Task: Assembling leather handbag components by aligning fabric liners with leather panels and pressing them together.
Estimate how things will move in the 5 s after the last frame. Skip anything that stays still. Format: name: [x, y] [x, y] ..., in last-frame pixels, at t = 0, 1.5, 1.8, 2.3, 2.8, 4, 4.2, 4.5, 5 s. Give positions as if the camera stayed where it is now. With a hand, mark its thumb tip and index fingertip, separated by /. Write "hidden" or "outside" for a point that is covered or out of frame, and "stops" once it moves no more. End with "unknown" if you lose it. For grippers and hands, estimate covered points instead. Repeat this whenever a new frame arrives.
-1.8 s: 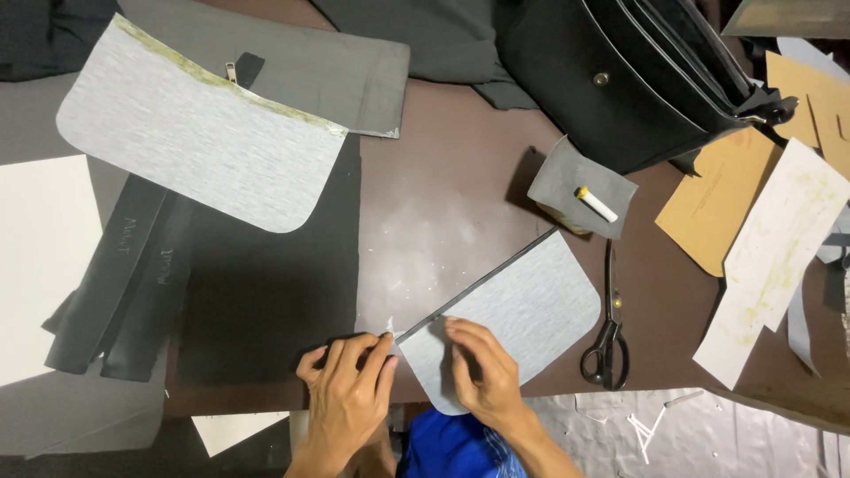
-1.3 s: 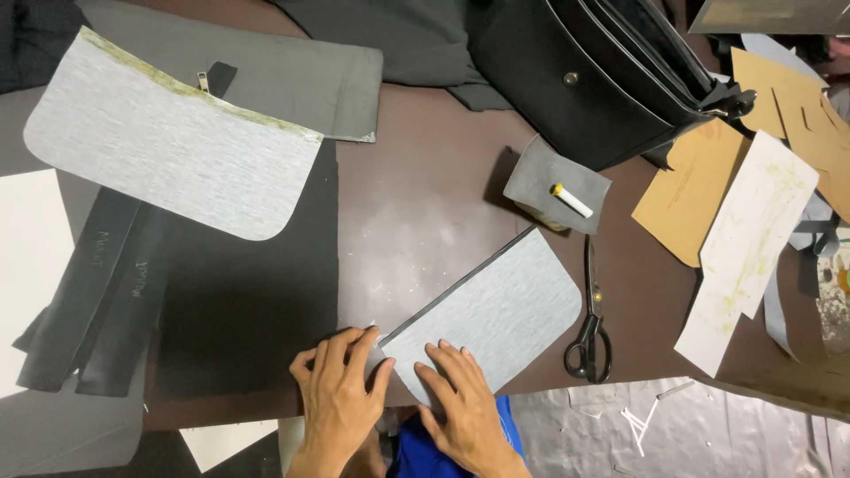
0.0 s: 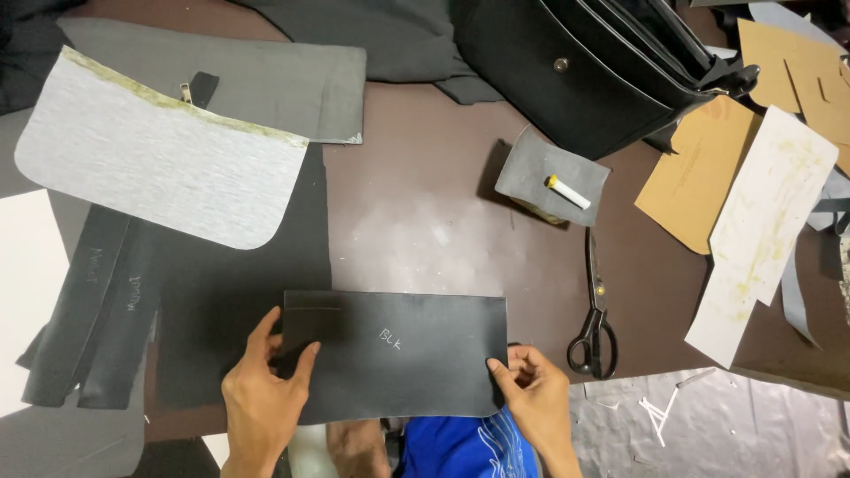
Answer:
black leather panel marked BLK with grey fabric liner: [394, 355] [392, 354] [389, 353] [386, 354] [389, 352] [394, 359] [408, 349] [413, 345] [416, 343]
left hand: [314, 350]/[273, 310] [452, 335]/[449, 304] [462, 339]/[462, 302] [484, 339]/[482, 297] [497, 342]/[491, 295] [435, 359]/[428, 307] [449, 353]/[453, 306] [435, 349]/[427, 294] [408, 339]/[393, 285]
right hand: [492, 361]/[498, 363] [455, 332]/[463, 297] [466, 337]/[471, 298] [484, 335]/[492, 296] [491, 336]/[508, 296] [465, 336]/[479, 297] [468, 328]/[479, 288] [466, 333]/[476, 297] [433, 327]/[432, 286]

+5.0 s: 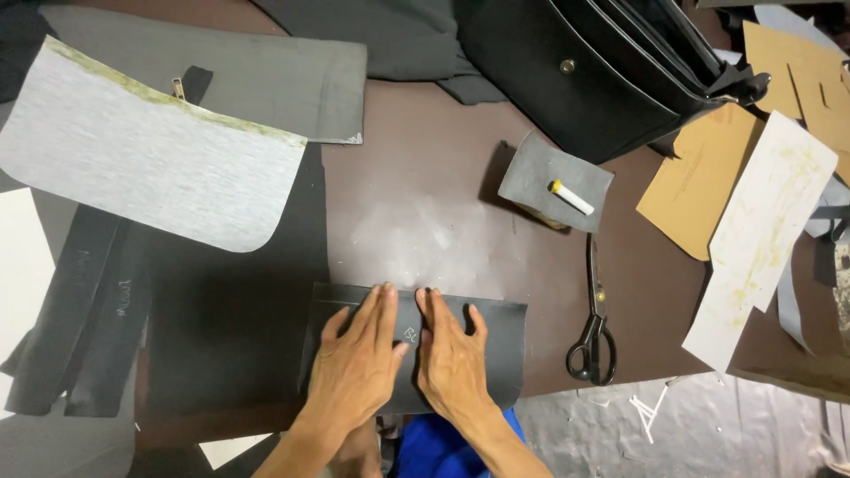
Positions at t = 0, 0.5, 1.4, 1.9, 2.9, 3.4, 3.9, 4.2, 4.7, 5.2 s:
left hand: [407, 346]/[392, 291] [374, 338]/[366, 289] [338, 338]/[324, 287] [357, 340]/[337, 294] [443, 348]/[431, 294] [439, 347]/[430, 295] [438, 349]/[430, 295] [436, 354]/[425, 296] [330, 320]/[288, 268] [318, 301]/[318, 289]
right hand: [433, 334]/[432, 293] [392, 332]/[394, 286] [344, 333]/[342, 289] [408, 327]/[403, 290] [453, 331]/[460, 295] [517, 331]/[542, 299] [525, 339]/[540, 302] [522, 339]/[554, 298] [513, 320]/[521, 317] [540, 293]/[539, 287]

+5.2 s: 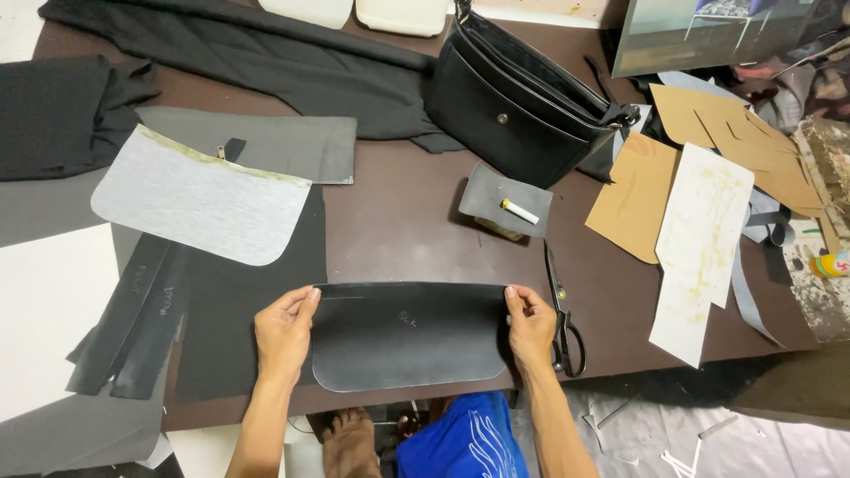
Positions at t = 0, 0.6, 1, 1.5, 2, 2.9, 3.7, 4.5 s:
black leather panel marked BLK with grey fabric liner: [409, 335] [409, 326] [409, 326] [411, 317] [425, 316] [425, 339] [384, 348] [390, 345]
left hand: [317, 293]/[318, 286] [313, 287]/[318, 285] [327, 305]/[317, 278] [324, 295]/[308, 281] [299, 273]/[302, 272] [278, 304]/[281, 299] [334, 330]/[322, 297] [367, 338]/[344, 295]
right hand: [507, 290]/[506, 287] [507, 279]/[505, 278] [502, 288]/[507, 272] [506, 286]/[517, 276] [556, 285]/[552, 288] [573, 293]/[568, 306] [409, 330]/[407, 304] [438, 317]/[439, 290]

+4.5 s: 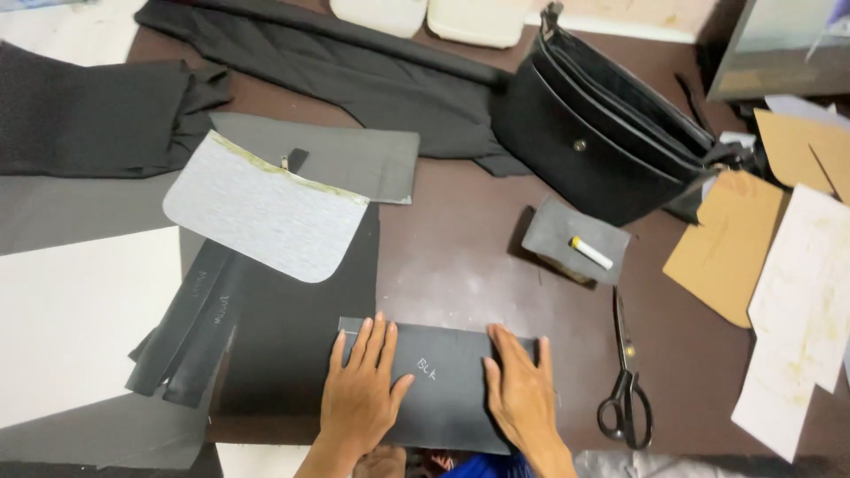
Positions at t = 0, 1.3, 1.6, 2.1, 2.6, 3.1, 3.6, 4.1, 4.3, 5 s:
black leather panel marked BLK with grey fabric liner: [436, 385] [430, 385] [432, 388] [434, 382] [494, 358] [445, 354] [452, 329] stops
left hand: [412, 374]/[393, 326] [439, 428]/[477, 388] [455, 456]/[476, 399] [429, 411]/[466, 399] [465, 384]/[492, 397] [458, 448]/[453, 380] [475, 415]/[469, 349] [453, 379]/[462, 356] [455, 363]/[459, 345] [462, 362]/[454, 319]
right hand: [489, 361]/[493, 330] [541, 363]/[544, 335] [553, 362]/[546, 337] [592, 371]/[568, 344] [581, 363]/[553, 345] [539, 357]/[537, 345] stops

